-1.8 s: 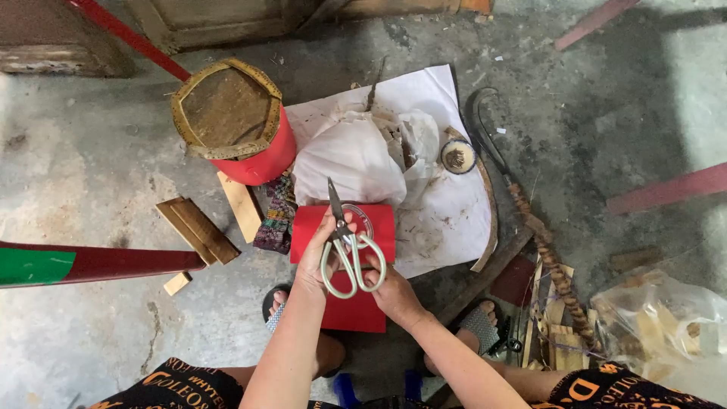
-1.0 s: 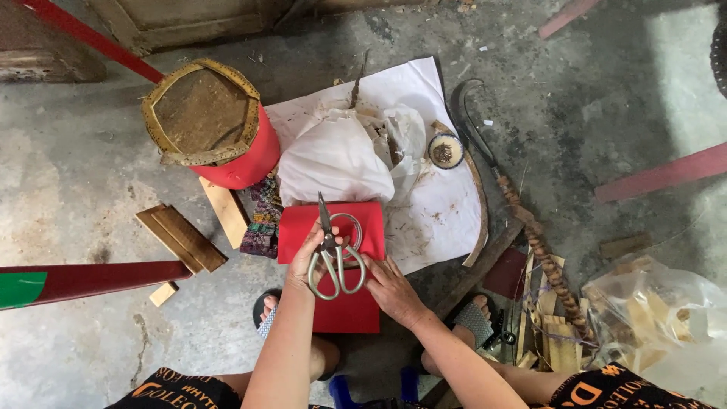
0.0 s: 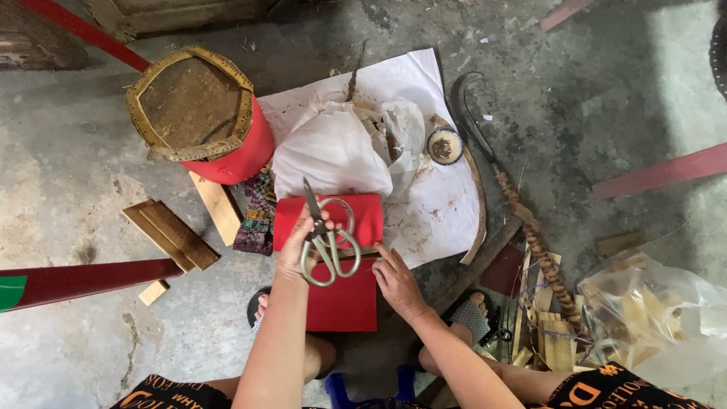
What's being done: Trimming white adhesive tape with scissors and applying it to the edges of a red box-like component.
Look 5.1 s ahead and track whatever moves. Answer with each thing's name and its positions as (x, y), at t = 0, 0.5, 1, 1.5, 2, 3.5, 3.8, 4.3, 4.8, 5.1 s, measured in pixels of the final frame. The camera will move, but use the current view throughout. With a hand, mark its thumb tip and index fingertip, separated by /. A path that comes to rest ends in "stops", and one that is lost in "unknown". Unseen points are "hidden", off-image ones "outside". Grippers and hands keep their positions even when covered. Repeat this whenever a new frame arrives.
large metal scissors: (324, 239) (327, 242) (338, 244) (340, 244) (341, 244) stops
roll of white tape: (336, 218) (339, 223) (349, 227) (350, 228) stops
left hand: (313, 218)/(317, 202) (319, 225)/(322, 207) (332, 230)/(334, 213) (337, 230)/(339, 214) (338, 229)/(340, 213) (341, 229)/(343, 214) stops
right hand: (372, 269)/(373, 268) (370, 270)/(371, 269) (391, 256)/(391, 254) (381, 256)/(381, 254) (385, 252)/(385, 249) (383, 247)/(388, 245) (381, 246)/(388, 244) stops

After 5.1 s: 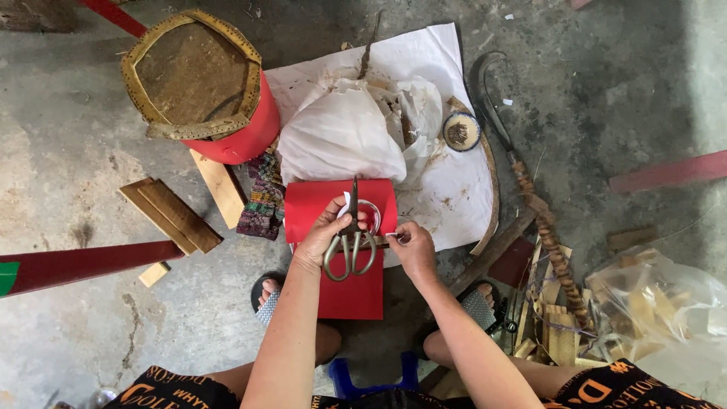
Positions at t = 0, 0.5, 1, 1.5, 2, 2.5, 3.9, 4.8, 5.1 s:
large metal scissors: (352, 232) (352, 232) (353, 232) (352, 233) (353, 234) (359, 243) (419, 295) (418, 303) (417, 302)
roll of white tape: (362, 218) (363, 218) (363, 218) (362, 219) (362, 219) (362, 218) (343, 273) (349, 281) (349, 280)
left hand: (352, 218)/(352, 201) (351, 218)/(351, 201) (351, 218)/(352, 200) (351, 217)/(352, 200) (351, 217)/(351, 198) (361, 224)/(354, 201) (344, 274)/(367, 254) (353, 279)/(378, 265) (354, 285)/(377, 265)
right hand: (385, 240)/(397, 234) (387, 237)/(396, 233) (385, 236)/(402, 224) (388, 233)/(392, 233) (408, 242)/(407, 236) (362, 277)/(368, 249) (415, 342)/(423, 285) (417, 329)/(415, 292) (419, 327)/(414, 292)

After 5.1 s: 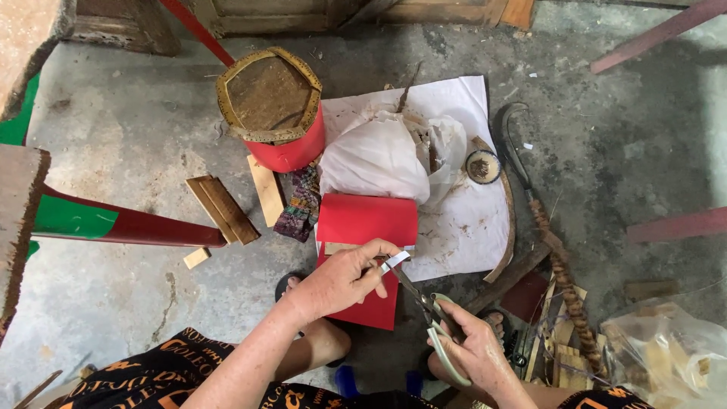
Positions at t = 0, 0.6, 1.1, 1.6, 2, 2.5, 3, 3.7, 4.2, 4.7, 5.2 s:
large metal scissors: (431, 309) (431, 314) (431, 314) (435, 315) (425, 306) (458, 285) (455, 264) (474, 266) stops
roll of white tape: (374, 269) (373, 271) (372, 273) (373, 274) (370, 273) (363, 259) (370, 256) (369, 301) (345, 308) (362, 317) (288, 236)
small piece of white tape: hidden hidden hidden hidden (392, 238) (367, 210) (370, 207) (390, 275) (379, 300) (382, 296) (444, 251)
left hand: (378, 273)/(399, 260) (376, 274)/(399, 260) (374, 275)/(398, 262) (374, 276)/(399, 265) (367, 273)/(395, 234) (370, 254)/(366, 203) (366, 264)/(367, 210) (367, 312)/(393, 273) (359, 323)/(374, 306) (359, 318)/(380, 289) (309, 233)/(304, 235)
right hand: (430, 332)/(428, 301) (429, 335)/(428, 301) (431, 336)/(434, 303) (439, 336)/(443, 307) (419, 342)/(430, 300) (444, 291)/(446, 280) (431, 284)/(455, 274) (433, 259)/(429, 245) (387, 304)/(388, 297) (386, 298)/(386, 300) (449, 256)/(451, 256)

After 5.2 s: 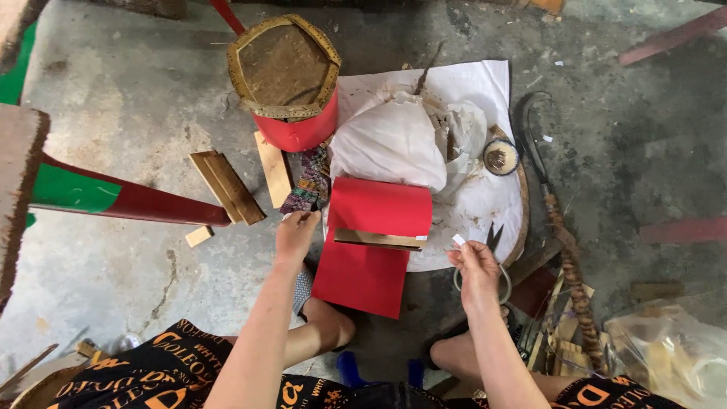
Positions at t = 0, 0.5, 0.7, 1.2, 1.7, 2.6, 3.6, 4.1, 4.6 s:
roll of white tape: (299, 216) hidden hidden hidden hidden (298, 275) (299, 272) (302, 270) (293, 219)
small piece of white tape: (459, 240) (439, 219) (414, 214) (393, 216) hidden hidden hidden hidden hidden
left hand: (321, 214)/(315, 216) (333, 223)/(328, 224) (334, 225)/(330, 227) (335, 230)/(333, 231) (343, 224)/(340, 225) (322, 268)/(324, 272) (325, 268)/(321, 273) (332, 269)/(330, 273) (340, 211)/(329, 210)
right hand: (464, 246)/(465, 245) (443, 222)/(444, 220) (420, 215)/(419, 210) (400, 216)/(400, 212) (362, 281)/(364, 276) (353, 245)/(355, 242) (358, 241)/(357, 241) (344, 235)/(343, 235) (344, 247)/(341, 246)

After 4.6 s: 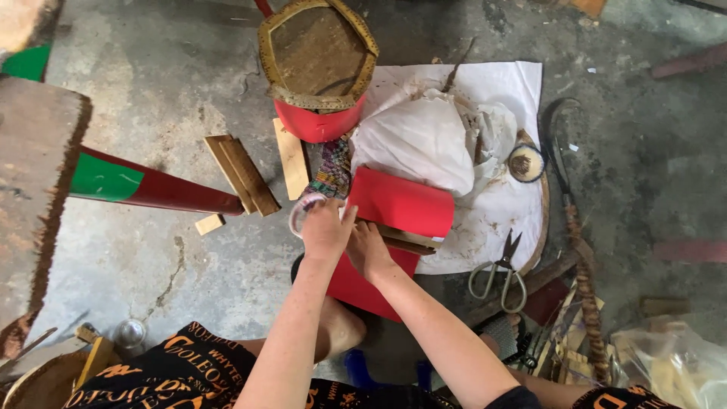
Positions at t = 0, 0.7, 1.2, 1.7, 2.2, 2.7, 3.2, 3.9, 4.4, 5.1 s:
small piece of white tape: hidden hidden (386, 239) (393, 229) (392, 230) (390, 235) (395, 228) stops
right hand: (354, 246)/(350, 244) (350, 256)/(352, 256) (391, 244)/(391, 240) (400, 231)/(398, 231) (399, 233)/(398, 233) (396, 237)/(395, 236) (400, 231)/(399, 231) (397, 228)/(398, 230) (393, 224)/(398, 230) (390, 227)/(402, 229)

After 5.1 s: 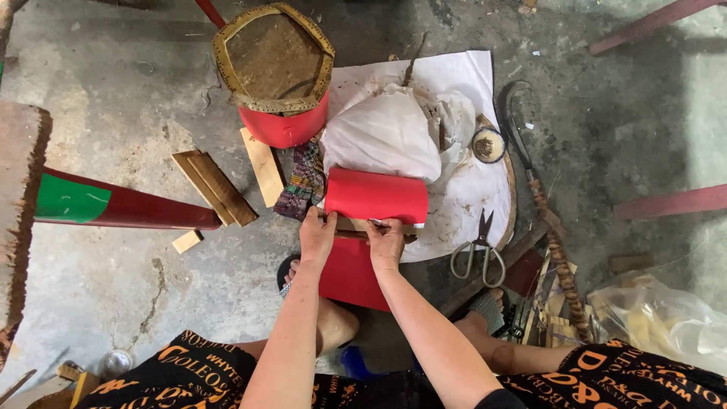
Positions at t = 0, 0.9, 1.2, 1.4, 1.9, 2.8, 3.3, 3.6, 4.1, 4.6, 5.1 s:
left hand: (332, 213)/(327, 217) (327, 211)/(325, 215) (327, 212)/(323, 215) (327, 212)/(323, 216) (328, 212)/(324, 216) (322, 224)/(318, 225) (323, 227)/(320, 228) (327, 218)/(319, 219) stops
right hand: (367, 222)/(379, 222) (372, 231)/(382, 221) (377, 244)/(381, 217) (368, 252)/(366, 222) (372, 260)/(379, 222) (394, 236)/(381, 217) (369, 228)/(370, 219) (368, 230)/(371, 217) (370, 238)/(366, 204) (416, 222)/(421, 214) (463, 253)/(477, 244)

